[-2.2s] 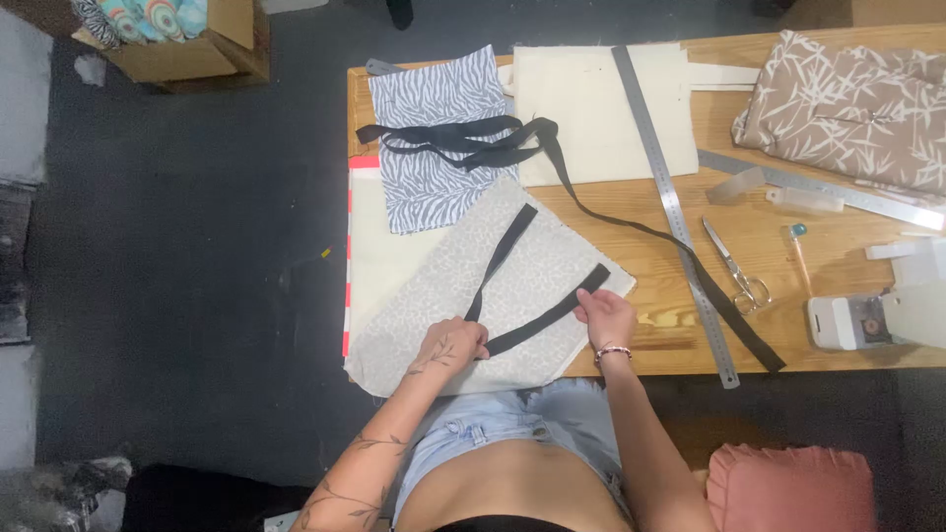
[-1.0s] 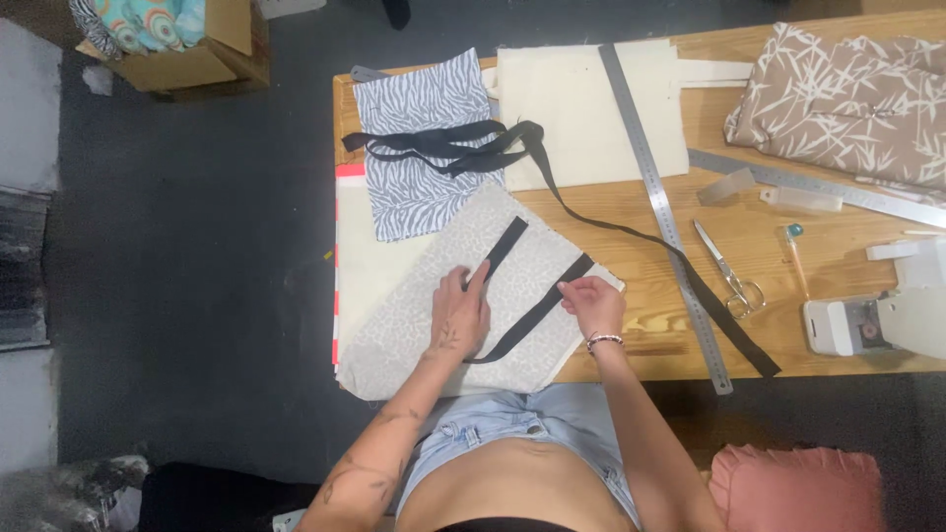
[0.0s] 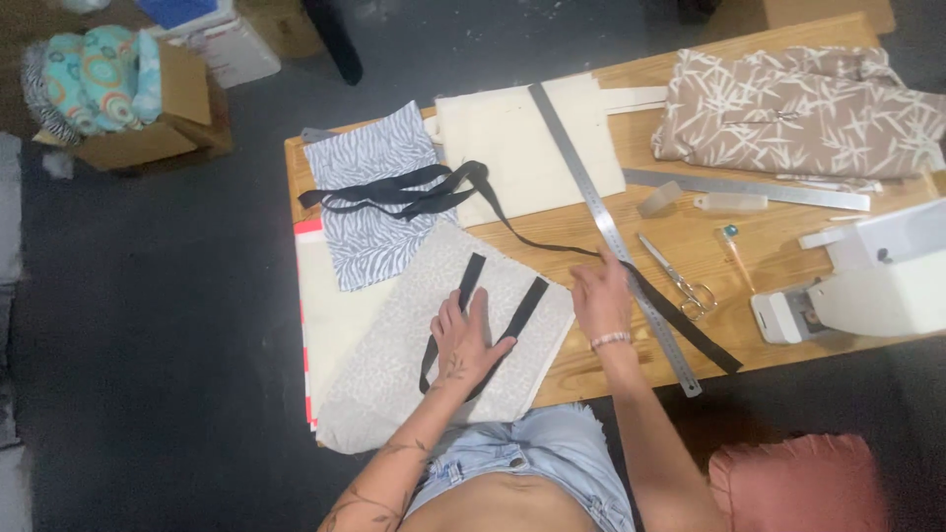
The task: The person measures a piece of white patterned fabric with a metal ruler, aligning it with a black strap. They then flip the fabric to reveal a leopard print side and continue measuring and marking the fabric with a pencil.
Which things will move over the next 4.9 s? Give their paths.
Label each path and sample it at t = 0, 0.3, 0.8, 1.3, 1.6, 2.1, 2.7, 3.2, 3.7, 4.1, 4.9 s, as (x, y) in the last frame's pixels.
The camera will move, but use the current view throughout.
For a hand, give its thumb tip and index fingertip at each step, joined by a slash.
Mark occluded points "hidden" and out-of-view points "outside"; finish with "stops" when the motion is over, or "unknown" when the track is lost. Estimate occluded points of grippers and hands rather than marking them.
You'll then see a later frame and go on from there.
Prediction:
light grey patterned fabric piece: (443, 343) (443, 343) (459, 336) (469, 335) (468, 336) (491, 334) (528, 327) (545, 324) (538, 332) stops
short black strap: (503, 347) (506, 353) (573, 346) stops
long metal ruler: (613, 239) (613, 239) (615, 237) (614, 268) (621, 304) (591, 334) (645, 341) (663, 319) stops
left hand: (512, 340)/(479, 290) (510, 333)/(485, 291) (409, 302)/(388, 298) (388, 328)/(382, 329) (387, 343)/(381, 348) (417, 331)/(411, 336) (462, 300)/(456, 309) (520, 288)/(508, 253) (542, 289)/(528, 247) stops
right hand: (581, 282)/(575, 272) (590, 218)/(602, 187) (596, 267)/(614, 243) (608, 285)/(619, 271) (641, 341)/(650, 363) (592, 345)/(613, 346) (639, 348)/(662, 365) (646, 320)/(671, 334) (646, 329)/(675, 329) (650, 329)/(674, 321) (655, 320)/(667, 313)

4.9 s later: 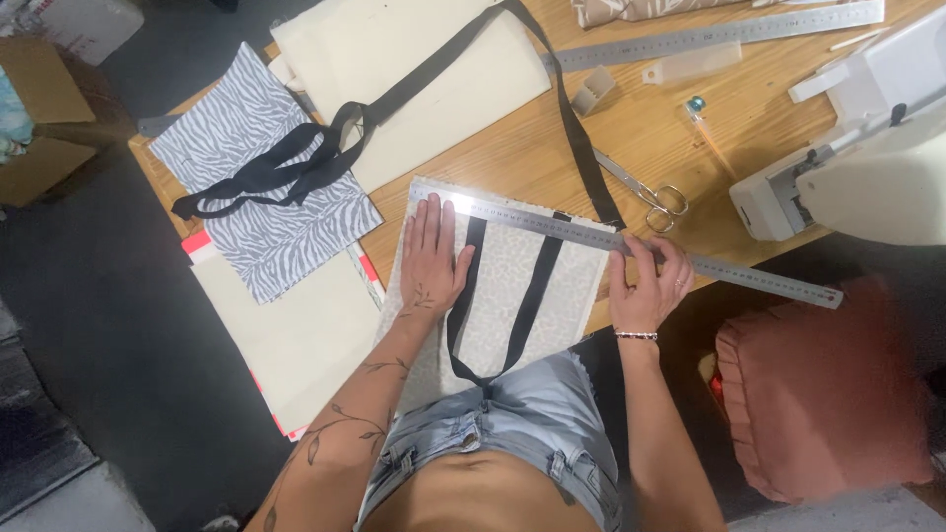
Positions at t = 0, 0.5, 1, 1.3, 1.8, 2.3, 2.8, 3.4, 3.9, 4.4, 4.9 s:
short black strap: (528, 307) (528, 307) (528, 307) (528, 307) (511, 350) (514, 344) (530, 305) stops
left hand: (474, 246)/(450, 204) (473, 245)/(449, 202) (470, 246)/(447, 203) (470, 249)/(446, 203) (456, 252)/(439, 205) (468, 256)/(444, 205) (477, 258)/(447, 207) (483, 259)/(452, 207) (504, 291)/(487, 250) (525, 259)/(492, 210) (520, 253)/(489, 208)
right hand: (614, 250)/(626, 239) (612, 254)/(628, 239) (564, 270)/(564, 266) (491, 268)/(496, 259) (470, 243)/(481, 232) (474, 238)/(478, 226) (555, 244)/(554, 240) (566, 246)/(560, 231) (569, 248)/(560, 232) (578, 251)/(567, 236) (579, 254)/(566, 237)

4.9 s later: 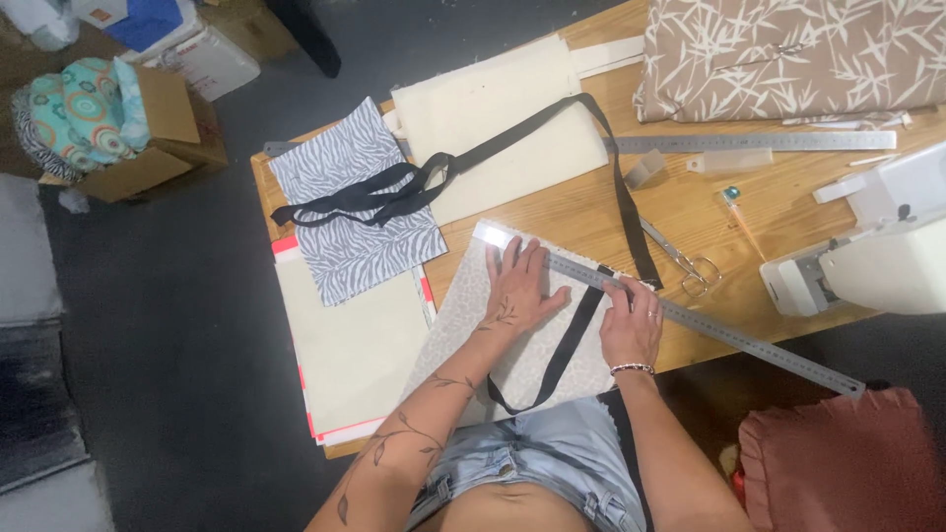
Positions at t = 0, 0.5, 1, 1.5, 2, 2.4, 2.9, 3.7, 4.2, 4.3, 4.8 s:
left hand: (567, 293)/(544, 252) (557, 293)/(544, 254) (550, 295)/(540, 255) (554, 291)/(543, 252) (557, 293)/(546, 250) (541, 281)/(521, 233) (550, 271)/(531, 224) (602, 310)/(591, 261) (627, 331)/(636, 271) (641, 337)/(636, 264) (645, 332)/(634, 261)

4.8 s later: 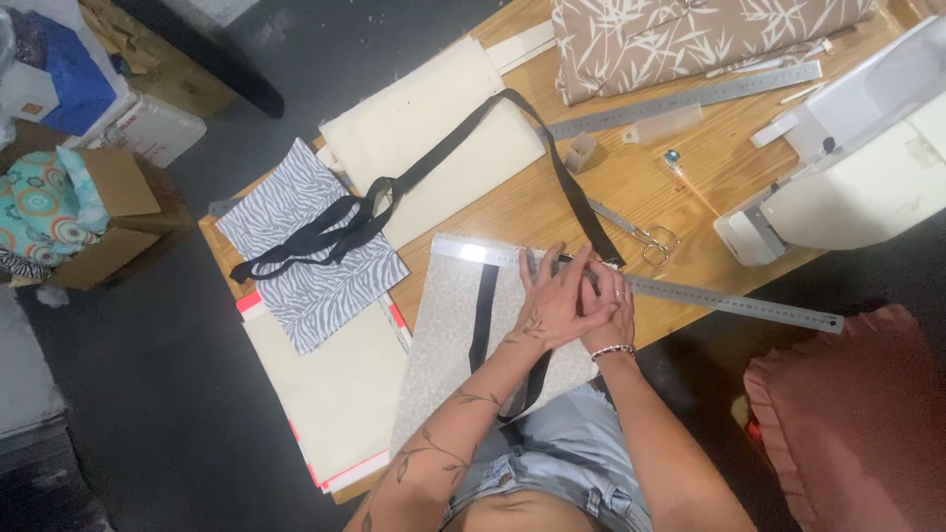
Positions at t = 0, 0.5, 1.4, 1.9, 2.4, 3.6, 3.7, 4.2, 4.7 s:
short black strap: (537, 372) (537, 372) (536, 336) (531, 333) (531, 333) (540, 336) stops
left hand: (612, 315)/(588, 246) (517, 300)/(512, 288) (497, 284)/(480, 277) (493, 274)/(474, 272) (488, 273)/(469, 272) (478, 269)/(460, 267) (478, 270)/(461, 267) (480, 273)/(462, 266) (525, 293)/(525, 281)
right hand: (575, 298)/(583, 281) (584, 291)/(574, 279) (578, 283)/(575, 273) stops

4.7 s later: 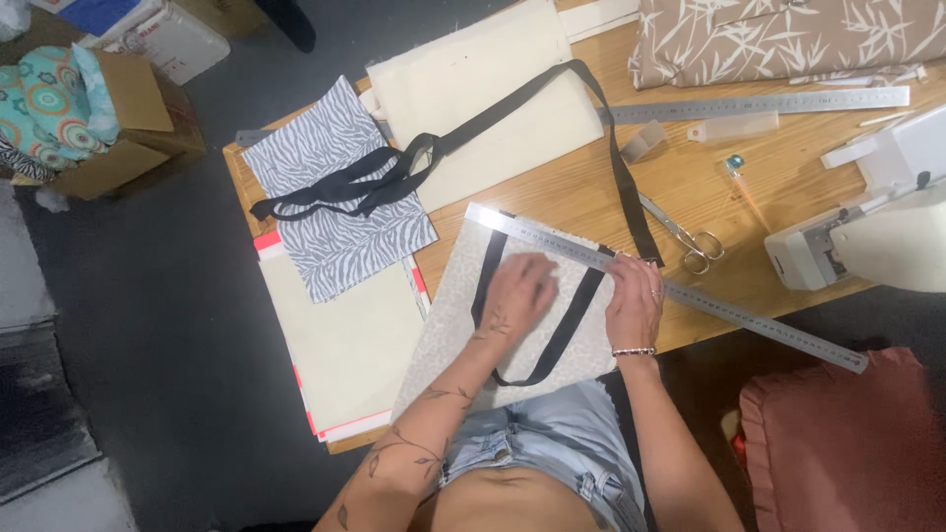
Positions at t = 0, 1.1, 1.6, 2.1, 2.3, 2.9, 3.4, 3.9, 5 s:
short black strap: (568, 327) (585, 301) (588, 302) (590, 297) (591, 296) (588, 297) (570, 329) stops
left hand: (556, 281)/(557, 269) (595, 314)/(591, 283) (600, 314)/(594, 284) (600, 308)/(596, 284) (602, 306)/(596, 283) (604, 310)/(595, 285) (512, 261)/(496, 244) (509, 256)/(494, 245) (517, 258)/(506, 247)
right hand: (615, 274)/(608, 266) (633, 284)/(641, 273) (635, 284)/(639, 273) stops

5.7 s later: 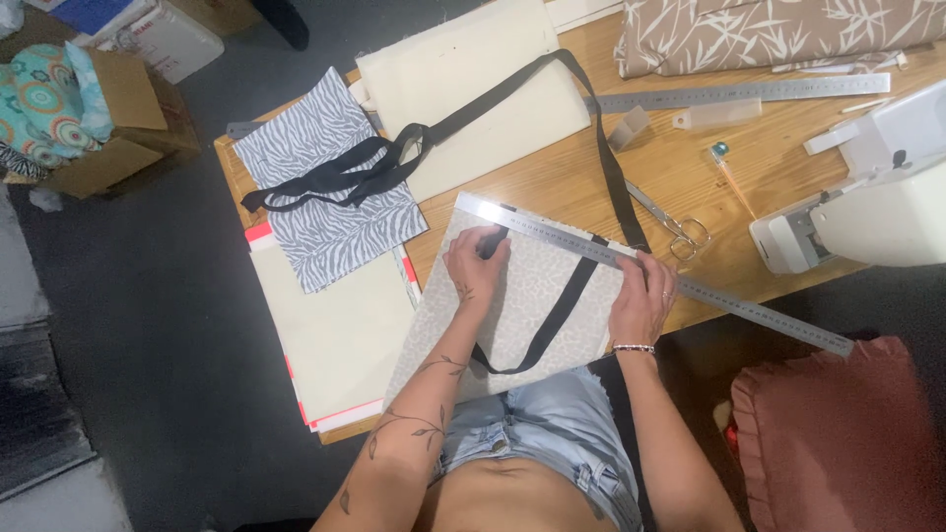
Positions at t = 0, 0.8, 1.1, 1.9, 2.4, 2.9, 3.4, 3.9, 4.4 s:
left hand: (511, 244)/(498, 232) (513, 237)/(497, 231) (501, 230)/(485, 222) (492, 240)/(487, 208) stops
right hand: (625, 269)/(619, 260) (627, 268)/(617, 259) (627, 269)/(616, 260) (630, 264)/(648, 255) (577, 276)/(598, 269) (572, 275)/(596, 263) (562, 272)/(575, 265) (558, 274)/(573, 265) (576, 263)/(583, 268)

